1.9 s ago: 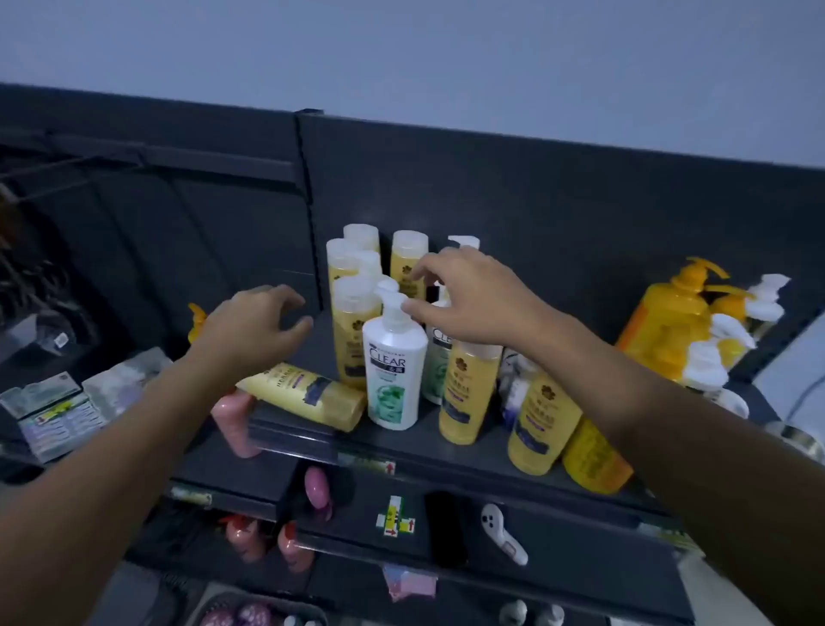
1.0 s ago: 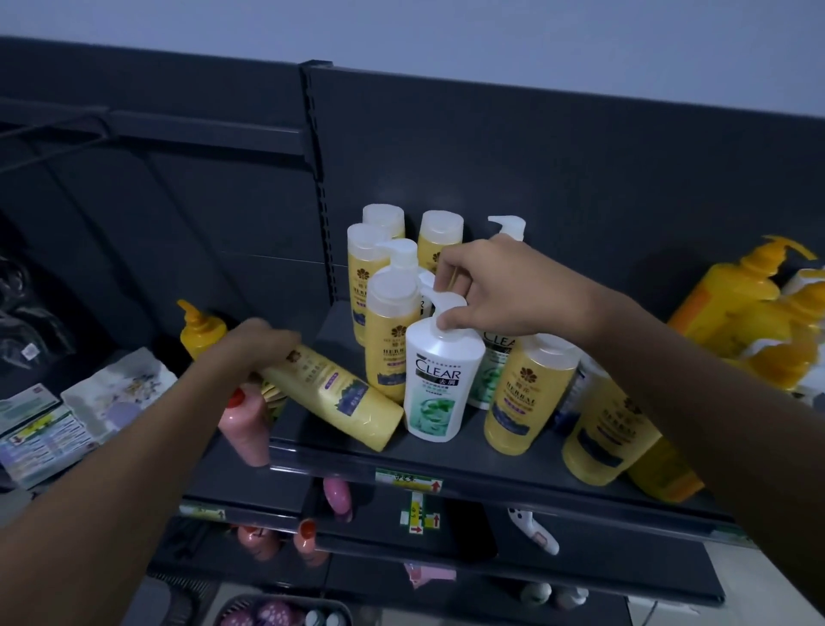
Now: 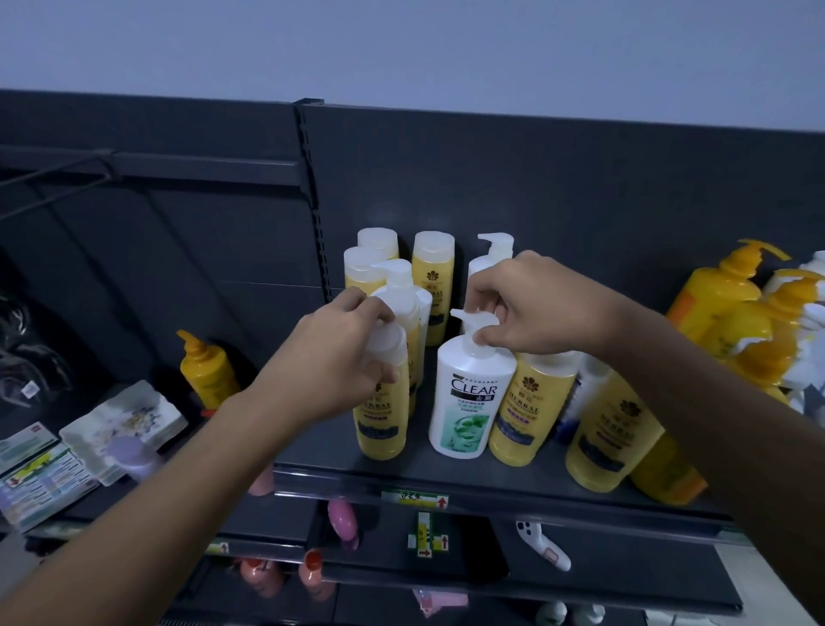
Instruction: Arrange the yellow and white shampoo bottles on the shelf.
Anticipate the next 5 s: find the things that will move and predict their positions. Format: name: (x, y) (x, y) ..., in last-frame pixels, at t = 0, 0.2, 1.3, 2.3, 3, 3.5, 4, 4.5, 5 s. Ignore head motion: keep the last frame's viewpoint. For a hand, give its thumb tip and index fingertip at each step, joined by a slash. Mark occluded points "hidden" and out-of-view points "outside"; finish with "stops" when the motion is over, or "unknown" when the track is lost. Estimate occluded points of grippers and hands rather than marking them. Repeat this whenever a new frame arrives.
yellow shampoo bottle with white cap: (405, 329) (405, 329) (360, 309) (376, 309) stops
white Clear pump bottle: (469, 394) (470, 394) (469, 393) (469, 393) (469, 393) (469, 393) (469, 393) (469, 393) (459, 408)
white Clear pump bottle: (419, 323) (419, 323) (419, 323) (453, 321) (443, 332) (463, 314) (499, 295) (508, 300) (508, 300)
white Clear pump bottle: (511, 334) (511, 334) (511, 334) (511, 334) (511, 334) (511, 334) (515, 322) (501, 376) (501, 376)
left hand: (401, 368)/(391, 312) (407, 366)/(386, 306) (398, 298)/(386, 283) (466, 294)/(465, 271) (460, 288)/(455, 272) (476, 281)/(466, 277) (521, 261)/(519, 267) (495, 288)/(491, 288) (479, 360)/(471, 333)
right hand: (472, 332)/(468, 309) (469, 335)/(465, 312) (489, 307)/(486, 290) (518, 265)/(508, 259) (443, 276)/(438, 260) (514, 295)/(514, 282) (516, 306)/(505, 286) (521, 337)/(556, 323) (515, 371)/(523, 335)

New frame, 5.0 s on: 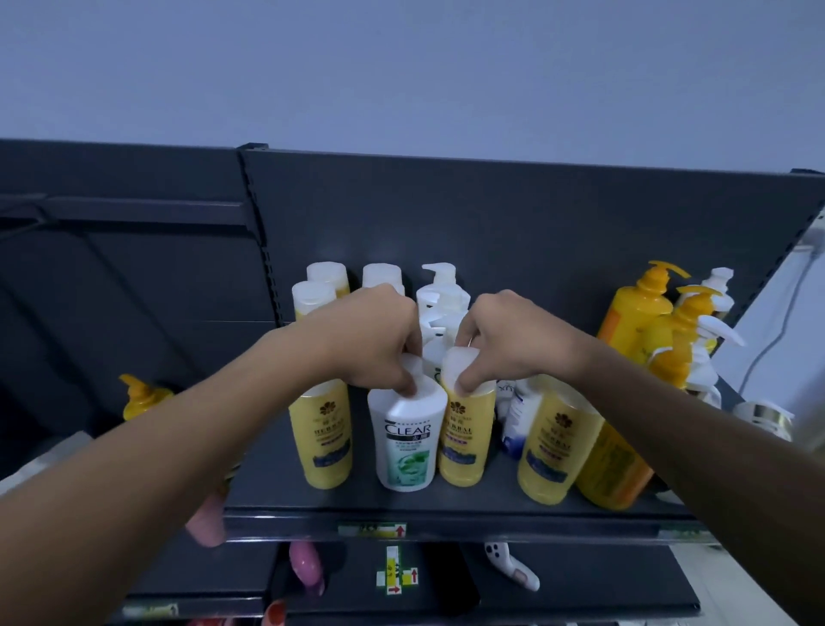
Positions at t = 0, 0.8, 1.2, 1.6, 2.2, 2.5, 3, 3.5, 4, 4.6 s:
yellow shampoo bottle with white cap: (321, 430) (321, 430) (321, 430) (321, 430) (319, 419) (320, 421) (292, 433) (289, 434) (297, 430) (297, 430)
yellow shampoo bottle with white cap: (467, 419) (400, 364) (372, 340) stops
yellow shampoo bottle with white cap: (558, 441) (558, 441) (558, 441) (561, 434) (549, 425) (521, 434) (387, 405) (385, 422) (387, 412) (387, 412)
yellow shampoo bottle with white cap: (320, 342) (320, 342) (320, 342) (320, 342) (320, 342) (320, 342) (320, 342) (320, 342) (323, 378) (348, 363)
white Clear pump bottle: (407, 432) (400, 447) (464, 430) (475, 431) (472, 425) stops
left hand: (420, 385)/(413, 359) (422, 395)/(415, 371) (492, 374)/(483, 356) (499, 374)/(490, 353) (334, 396)/(330, 349) (336, 390)/(331, 347) (287, 396)/(310, 359) (304, 383)/(308, 349) (325, 349)/(336, 317) (503, 342)/(497, 317)
right hand: (454, 393)/(463, 358) (401, 318)/(382, 312) (531, 323)/(528, 293) (564, 392)/(570, 360) (573, 400)/(557, 369) (541, 379)/(511, 356) (388, 375)/(371, 340) (375, 390)/(367, 352) (411, 357)/(407, 317) (548, 360)/(537, 331)

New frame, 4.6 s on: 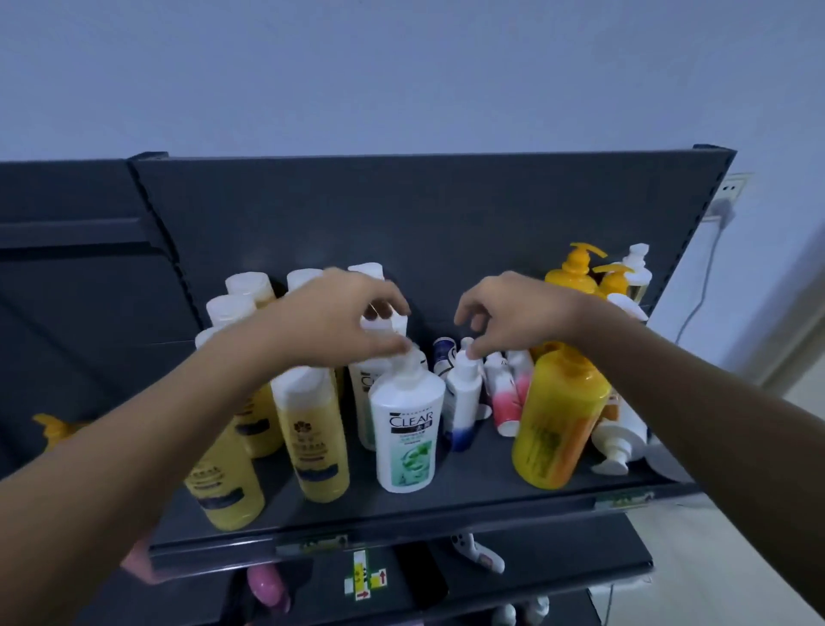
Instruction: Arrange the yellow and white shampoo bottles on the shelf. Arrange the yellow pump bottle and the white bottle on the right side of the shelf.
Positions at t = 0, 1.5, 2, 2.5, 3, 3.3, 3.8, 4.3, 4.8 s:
yellow pump bottle: (561, 417) (599, 415) (599, 413) (609, 401) (629, 380) (636, 382) (635, 370) stops
white and gold pump bottle: hidden (633, 389) (622, 374) (723, 293) (758, 280) (733, 301) (743, 310) (775, 301) (775, 301)
white and gold pump bottle: (621, 426) (621, 426) (621, 426) (621, 426) (621, 426) (621, 426) (621, 426) (628, 395) (629, 393)
left hand: (412, 342)/(409, 316) (598, 385)/(575, 342) (610, 379)/(579, 360) (620, 366)/(592, 353) (627, 353)/(603, 329) (636, 344)/(602, 299) (644, 365)/(645, 362) (648, 432)/(621, 394) (624, 439)/(615, 386)
right hand: (467, 353)/(459, 324) (601, 348)/(575, 319) (619, 313)/(601, 306) (753, 200)/(726, 189) (740, 226)/(725, 215) (703, 250)/(689, 241) (688, 278)/(682, 242) (694, 319)/(693, 346) (699, 359)/(697, 368)

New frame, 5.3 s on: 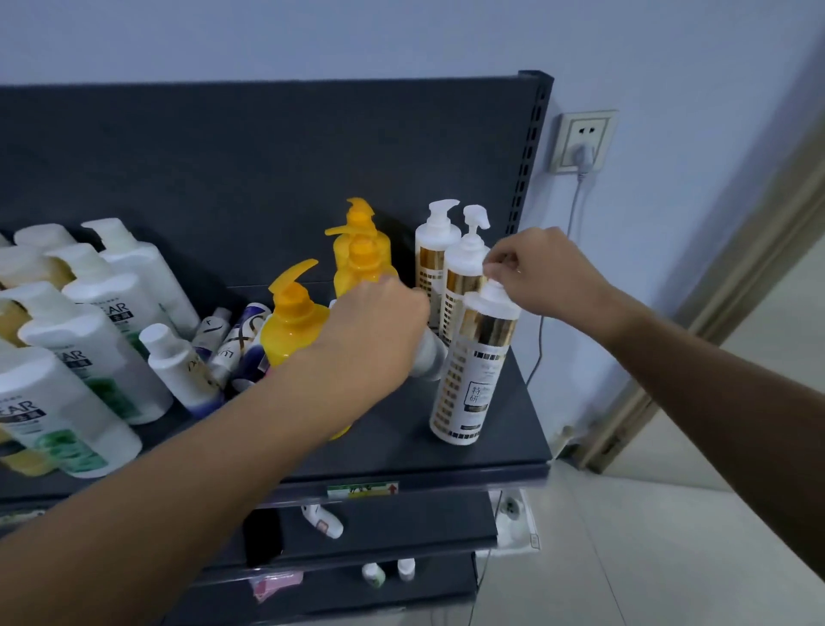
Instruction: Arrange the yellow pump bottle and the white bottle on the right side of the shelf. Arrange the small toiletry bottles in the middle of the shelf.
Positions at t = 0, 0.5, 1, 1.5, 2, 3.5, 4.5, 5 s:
yellow pump bottle: (303, 351) (303, 351) (303, 351) (303, 351) (307, 372) (367, 380) stops
yellow pump bottle: (365, 284) (365, 284) (365, 284) (365, 284) (370, 315) (363, 293) stops
white and gold pump bottle: (425, 352) (425, 395) (460, 385) (465, 381) stops
white and gold pump bottle: (473, 368) (484, 340) (483, 307) (475, 293) (440, 304) stops
small pink and white Dove bottle: (272, 382) (272, 382) (272, 382) (272, 382) (272, 382) (272, 382) (300, 380) (233, 397)
left hand: (388, 322)/(400, 300) (455, 297)/(434, 307) (498, 297)/(472, 291) (462, 274)/(437, 285) (303, 291)/(273, 303) (154, 320)/(149, 314) (152, 326)/(168, 313) (147, 342)/(156, 323)
right hand: (493, 261)/(488, 269) (474, 261)/(469, 257) (471, 269)/(463, 260) (449, 244)/(447, 245) (342, 245)/(340, 231) (268, 317)/(275, 309) (282, 328)/(287, 331) (195, 355)/(218, 340)

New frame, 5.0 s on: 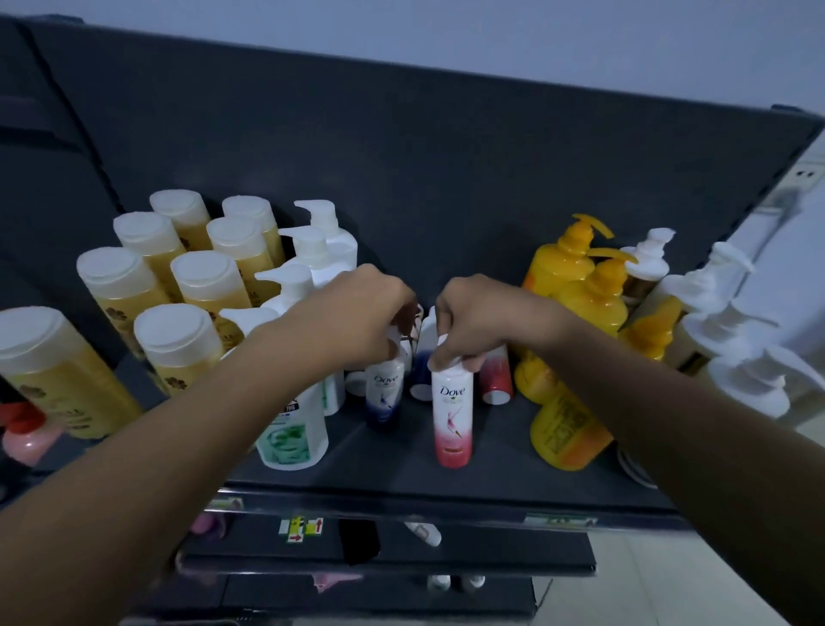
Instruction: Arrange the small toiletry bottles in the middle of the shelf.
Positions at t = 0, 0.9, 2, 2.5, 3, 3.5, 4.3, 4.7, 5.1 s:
small blue and white Dove bottle: (384, 385) (456, 412) (457, 404) stops
small pink and white Dove bottle: (452, 410) (506, 413) (505, 406) stops
small Lux bottle: hidden hidden (412, 326) (394, 393) (386, 396) (387, 409) stops
small Lux bottle: (371, 329) (371, 329) (371, 329) (371, 329) (371, 329) (371, 344) (371, 364) (392, 336) (397, 336)
small blue and white Dove bottle: (424, 359) (424, 359) (424, 359) (424, 359) (424, 359) (436, 351) (450, 362) (449, 338) (446, 335)
left hand: (400, 345)/(405, 326) (478, 374)/(482, 355) (405, 359)/(405, 344) (398, 333)/(418, 324) (399, 350)/(422, 332) (399, 300)/(397, 294) (384, 324)/(378, 319) (407, 288)/(399, 282) (411, 295)/(403, 282)
right hand: (438, 364)/(451, 350) (521, 380)/(532, 380) (486, 323)/(508, 317) (470, 311)/(489, 312) (459, 302)/(468, 300) (453, 312)/(439, 310) (438, 329)/(445, 324) (441, 289)/(446, 286) (442, 304)/(446, 292)

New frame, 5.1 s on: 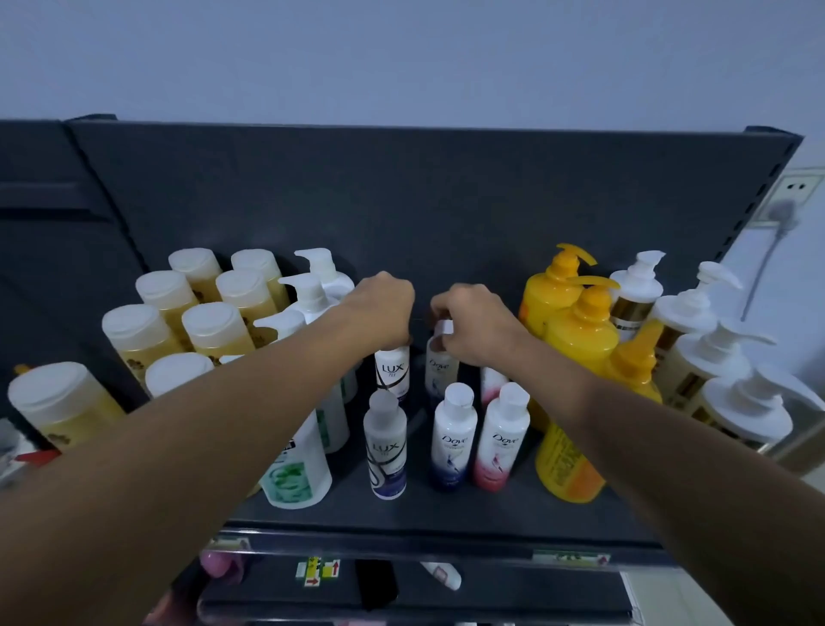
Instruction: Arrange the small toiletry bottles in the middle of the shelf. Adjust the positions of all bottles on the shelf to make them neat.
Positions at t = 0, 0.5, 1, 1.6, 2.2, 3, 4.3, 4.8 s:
yellow shampoo bottle with white cap: (71, 413) (71, 413) (71, 413) (71, 413) (71, 413) (71, 413) (50, 450) (84, 434)
yellow shampoo bottle with white cap: (181, 378) (181, 378) (181, 378) (181, 378) (181, 378) (181, 378) (159, 439) (153, 437)
small blue and white Dove bottle: (441, 368) (432, 384) (434, 378) (434, 378) (434, 378) (434, 378) hidden hidden
left hand: (403, 331)/(392, 320) (393, 339)/(392, 331) (414, 310)/(399, 313) (419, 313)/(406, 317) (433, 327)/(420, 327) (391, 317)/(382, 320) (60, 421)/(112, 363) (95, 408)/(144, 350)
right hand: (434, 338)/(437, 327) (419, 358)/(419, 344) (478, 334)/(474, 327) (476, 351)/(477, 346) (484, 330)/(496, 326) (457, 288)/(499, 298) (145, 414)/(153, 359) (138, 405)/(151, 354)

